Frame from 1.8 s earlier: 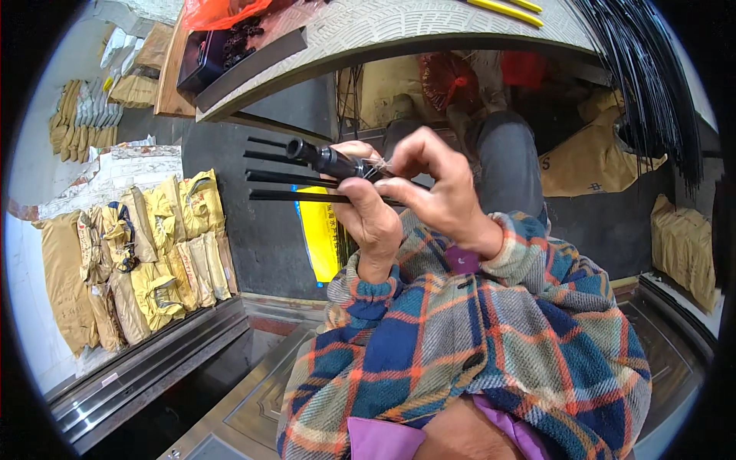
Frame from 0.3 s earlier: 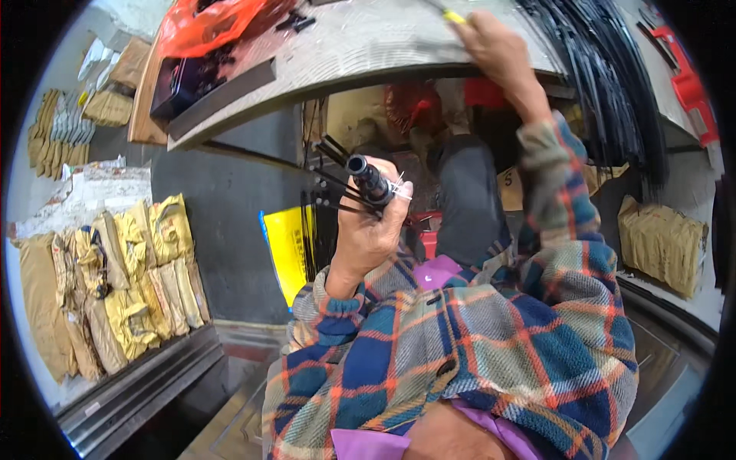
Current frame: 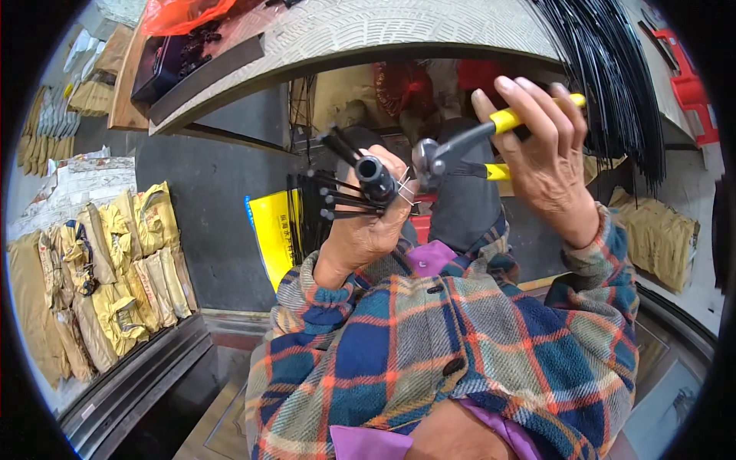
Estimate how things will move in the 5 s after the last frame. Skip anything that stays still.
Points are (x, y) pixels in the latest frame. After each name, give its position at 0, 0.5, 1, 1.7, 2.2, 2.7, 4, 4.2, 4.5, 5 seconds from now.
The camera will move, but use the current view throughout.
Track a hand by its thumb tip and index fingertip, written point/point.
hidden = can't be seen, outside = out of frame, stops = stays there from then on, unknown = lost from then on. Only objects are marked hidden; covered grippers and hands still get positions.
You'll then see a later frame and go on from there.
black umbrella rib bundle with runner: (370, 190) (391, 190) (411, 241) (384, 246) (386, 235) (381, 219) (329, 215) (328, 207) (323, 205) (354, 215)
yellow-handled end-cutting pliers: (483, 147) (484, 185) (501, 246) (493, 234) (485, 214) (476, 187) (438, 168) (439, 165) (444, 181) (492, 217)
left hand: (414, 188)/(400, 177) (421, 195)/(406, 183) (436, 269)/(454, 191) (432, 280)/(442, 217) (438, 275)/(440, 208) (441, 251)/(418, 182) (385, 195)/(325, 131) (386, 193)/(322, 124) (373, 191)/(318, 127) (409, 257)/(409, 185)
right hand: (496, 136)/(477, 104) (493, 148)/(481, 141) (530, 271)/(505, 242) (521, 270)/(495, 211) (513, 248)/(495, 204) (508, 191)/(494, 171) (448, 148)/(410, 129) (448, 146)/(411, 127) (438, 185)/(426, 156) (505, 264)/(455, 200)

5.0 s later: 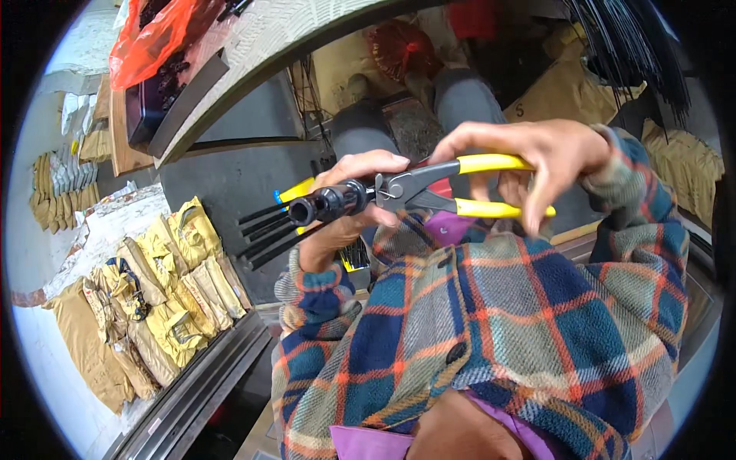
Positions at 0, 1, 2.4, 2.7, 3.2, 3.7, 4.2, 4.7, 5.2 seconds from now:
black umbrella rib bundle with runner: (333, 205) (327, 186) (295, 164) (289, 154) (303, 163) (298, 160) (260, 155) (310, 207) (329, 207)
yellow-handled end-cutting pliers: (457, 186) (403, 155) (375, 157) outside outside outside (176, 21) (236, 122) (319, 113)
left hand: (400, 237)/(389, 158) (333, 207)/(361, 149) (278, 183)/(333, 138) (258, 167)/(308, 120) (286, 170)/(332, 131) (283, 168)/(326, 132) (238, 166)/(291, 115) (288, 236)/(337, 158) (318, 233)/(353, 158)
right hand: (512, 230)/(442, 164) (451, 151)/(442, 134) (422, 163)/(393, 123) (342, 25)/(351, 19) outside outside (274, 43)/(283, 41) (345, 196)/(342, 177) (358, 207)/(351, 185)

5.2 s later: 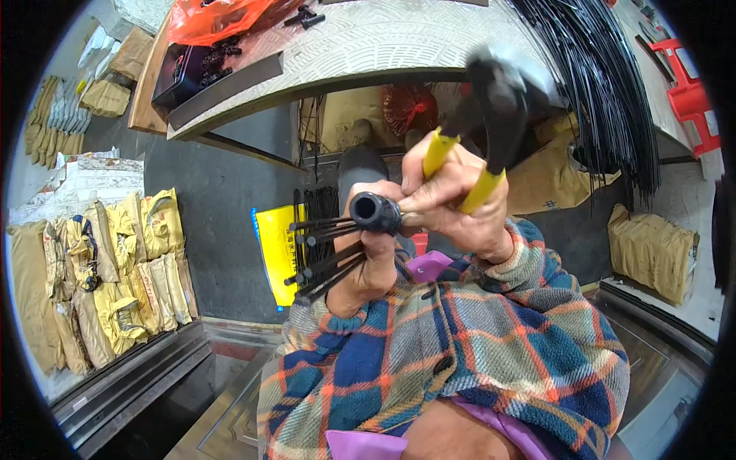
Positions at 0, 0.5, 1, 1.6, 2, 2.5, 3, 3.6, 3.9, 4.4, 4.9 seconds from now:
black umbrella rib bundle with runner: (371, 221) (322, 208) (344, 202) (340, 213) (357, 225) (355, 196) (381, 177) (399, 200) (407, 182) (340, 185) (329, 176)
yellow-handled end-cutting pliers: (471, 149) (458, 180) (439, 169) (429, 188) (470, 206) (443, 42) (447, 31) stops
left hand: (371, 236)/(392, 189) (313, 217)/(360, 176) (339, 216)/(374, 174) (332, 224)/(373, 174) (354, 245)/(386, 204) (356, 211)/(361, 168) (224, 183)/(256, 155) (421, 193)/(408, 160) (414, 186)/(408, 166) (369, 196)/(370, 179) (342, 179)/(342, 158)
right hand: (398, 226)/(402, 206) (477, 185)/(464, 171) (472, 157)/(447, 126) (473, 192)/(453, 176) (507, 232)/(486, 217) (445, 68)/(454, 44) (463, 189)/(424, 127) (390, 213)/(385, 176) (407, 198)/(425, 187) (269, 65)/(268, 65) (250, 56)/(253, 53)

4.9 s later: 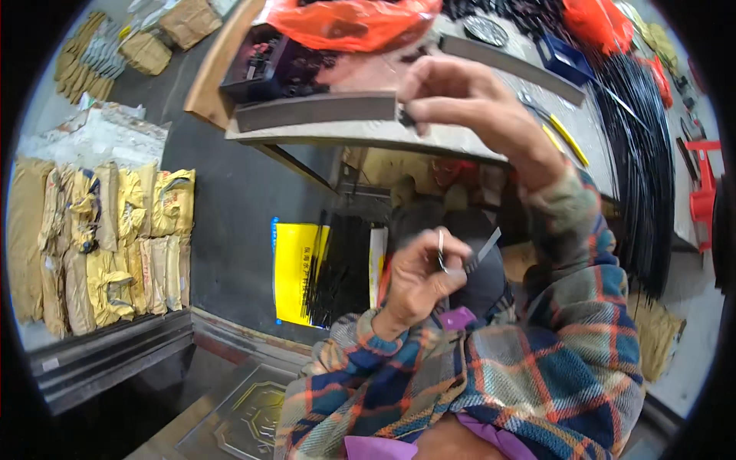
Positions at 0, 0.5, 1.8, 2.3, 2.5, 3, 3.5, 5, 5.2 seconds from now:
black umbrella rib bundle with runner: (451, 267) (546, 249) (551, 228) (551, 265) (548, 262) (513, 288) (497, 312) (486, 307) (488, 315)
round black plastic notch cap: (407, 116) (563, 231) (567, 216) (562, 223) (553, 226) (514, 252) (494, 298) (483, 304) (481, 315)
left hand: (467, 278)/(464, 252) (557, 261)/(554, 242) (557, 239)/(558, 217) (554, 242)/(549, 208) (550, 243)/(543, 213) (514, 273)/(507, 242) (494, 314)/(497, 283) (498, 312)/(496, 284) (502, 333)/(502, 303)
right hand: (413, 110)/(407, 101) (571, 222)/(556, 223) (565, 237)/(579, 215) (568, 234)/(578, 224) (562, 241)/(570, 205) (510, 276)/(522, 261) (501, 322)/(507, 295) (477, 297)/(481, 286) (477, 306)/(483, 297)

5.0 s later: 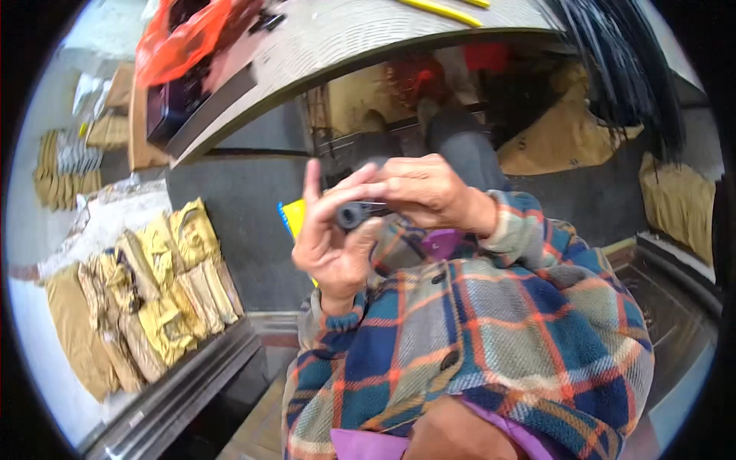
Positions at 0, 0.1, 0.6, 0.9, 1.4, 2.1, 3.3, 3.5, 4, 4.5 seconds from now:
black umbrella rib bundle with runner: (379, 216) (382, 225) (365, 226) (341, 222) (347, 206) (383, 242) (384, 249) (381, 244) (368, 222) (361, 215)
yellow-handled end-cutting pliers: (443, 8) (443, 8) outside outside (354, 144) (444, 222) (467, 241) (456, 240) (429, 178) (414, 180)
round black plastic notch cap: (351, 215) (354, 228) (343, 206) (324, 200) (329, 186) (376, 233) (378, 242) (375, 237) (358, 211) (342, 195)
left hand: (381, 217)/(359, 186) (398, 242)/(381, 206) (381, 222)/(364, 192) (296, 227)/(360, 172) (306, 206)/(363, 177) (415, 276)/(411, 201) (406, 287)/(427, 218) (399, 292)/(419, 216) (402, 241)/(382, 175) (334, 210)/(368, 158)
right hand: (385, 207)/(371, 194) (385, 218)/(368, 207) (419, 2)/outside outside (431, 76)/(374, 68) (518, 236)/(473, 204) (514, 222)/(481, 247) (519, 220)/(465, 227) (488, 174)/(461, 149) (448, 191)/(444, 176)

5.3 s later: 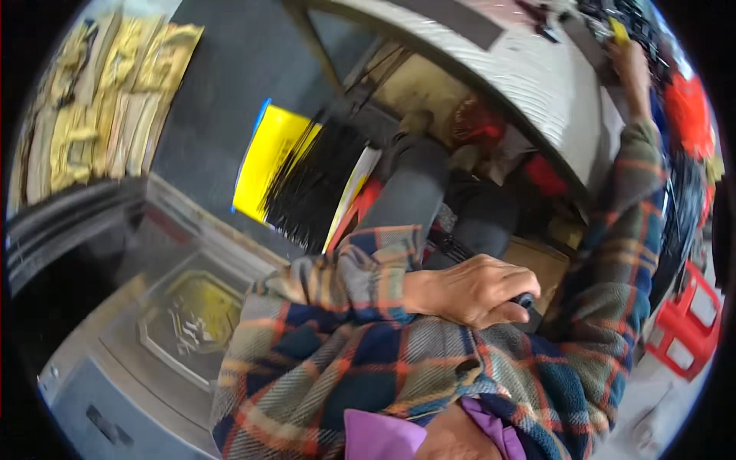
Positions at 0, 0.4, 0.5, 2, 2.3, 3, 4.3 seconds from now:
black umbrella rib bundle with runner: (460, 253) (440, 248) (466, 261) (486, 348) (467, 323) (467, 312) (479, 332)
yellow-handled end-cutting pliers: (619, 31) (635, 40) (649, 79) (558, 338) (539, 305) (530, 307) (551, 272)
round black plastic notch cap: (523, 301) (514, 278) (474, 229) (489, 337) (467, 303) (468, 293) (474, 296)
left hand: (522, 327)/(530, 290) (511, 302)/(523, 269) (475, 250)/(497, 227) (486, 366)/(503, 310) (465, 331)/(488, 279) (463, 320)/(485, 274) (469, 343)/(503, 223)
right hand: (605, 38)/(611, 43) (620, 45)/(623, 42) (622, 86)/(618, 80) (494, 349)/(509, 339) (492, 308)/(507, 297) (548, 309)/(565, 284) (549, 297)/(564, 285)

